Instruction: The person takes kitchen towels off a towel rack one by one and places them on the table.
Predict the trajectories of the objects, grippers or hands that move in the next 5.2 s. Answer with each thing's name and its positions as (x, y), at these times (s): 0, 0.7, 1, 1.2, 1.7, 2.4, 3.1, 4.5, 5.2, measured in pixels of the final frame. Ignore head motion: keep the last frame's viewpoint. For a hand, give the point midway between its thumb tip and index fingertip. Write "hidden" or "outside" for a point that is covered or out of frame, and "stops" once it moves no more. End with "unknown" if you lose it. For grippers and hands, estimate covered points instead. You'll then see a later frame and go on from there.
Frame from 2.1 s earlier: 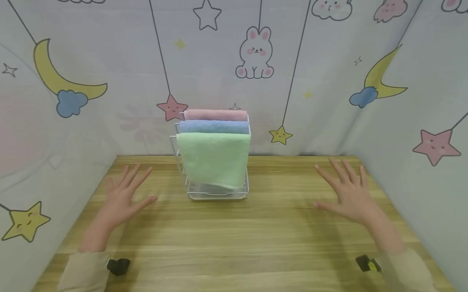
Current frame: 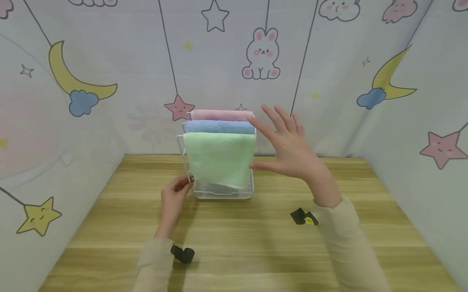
green towel: (220, 159) (220, 159) (220, 159) (220, 159) (220, 159) (220, 159) (218, 158) (218, 154) (226, 120)

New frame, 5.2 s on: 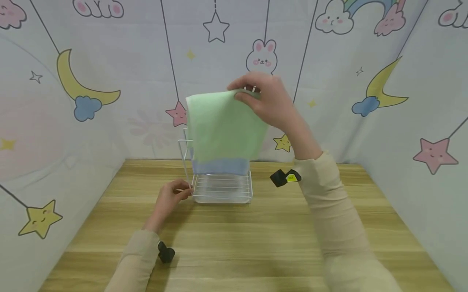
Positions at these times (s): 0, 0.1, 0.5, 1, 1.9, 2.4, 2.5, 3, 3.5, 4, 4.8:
green towel: (227, 125) (230, 120) (252, 101) (299, 122) (307, 181) (299, 192) (297, 191) (293, 186) (291, 186) stops
right hand: (229, 94) (232, 87) (259, 62) (302, 87) (305, 157) (295, 166) (293, 164) (286, 158) (284, 159) (285, 163) (284, 163)

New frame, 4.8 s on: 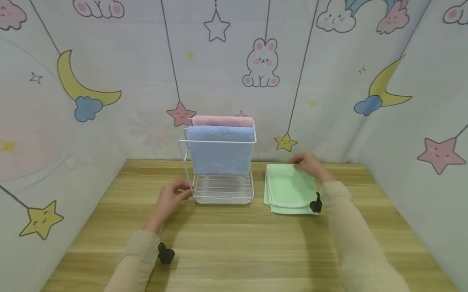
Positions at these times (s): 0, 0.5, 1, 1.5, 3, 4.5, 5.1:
right hand: (286, 163) (289, 159) (283, 136) (264, 113) (214, 127) (219, 129) (218, 127)

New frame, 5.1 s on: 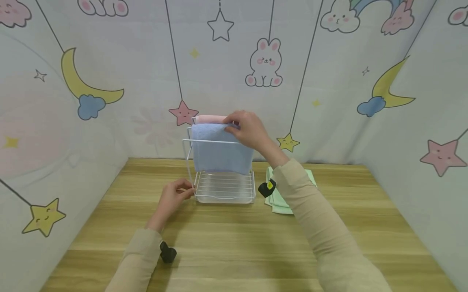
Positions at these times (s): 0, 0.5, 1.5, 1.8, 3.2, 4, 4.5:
blue towel: (222, 148) (222, 148) (221, 135) (220, 114) (293, 112) (321, 150) (342, 167)
right hand: (221, 127) (219, 127) (217, 110) (219, 86) (303, 77) (327, 122) (346, 144)

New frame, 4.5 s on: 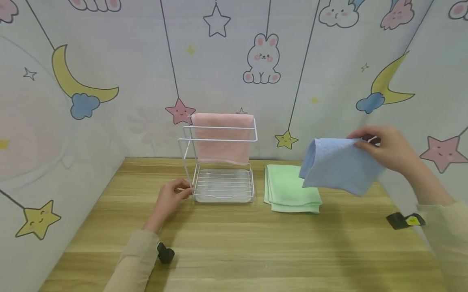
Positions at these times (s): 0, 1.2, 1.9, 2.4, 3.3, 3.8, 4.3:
blue towel: (341, 165) (363, 195) (347, 186) (344, 186) (336, 183) (345, 195) (345, 195)
right hand: (346, 142) (362, 171) (341, 160) (338, 162) (328, 167) (327, 165) (326, 154)

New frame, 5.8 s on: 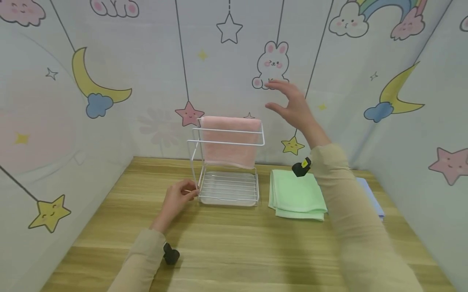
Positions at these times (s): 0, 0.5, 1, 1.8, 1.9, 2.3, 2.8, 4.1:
right hand: (261, 96) (236, 101) (224, 109) (221, 120) (222, 121) (227, 122) stops

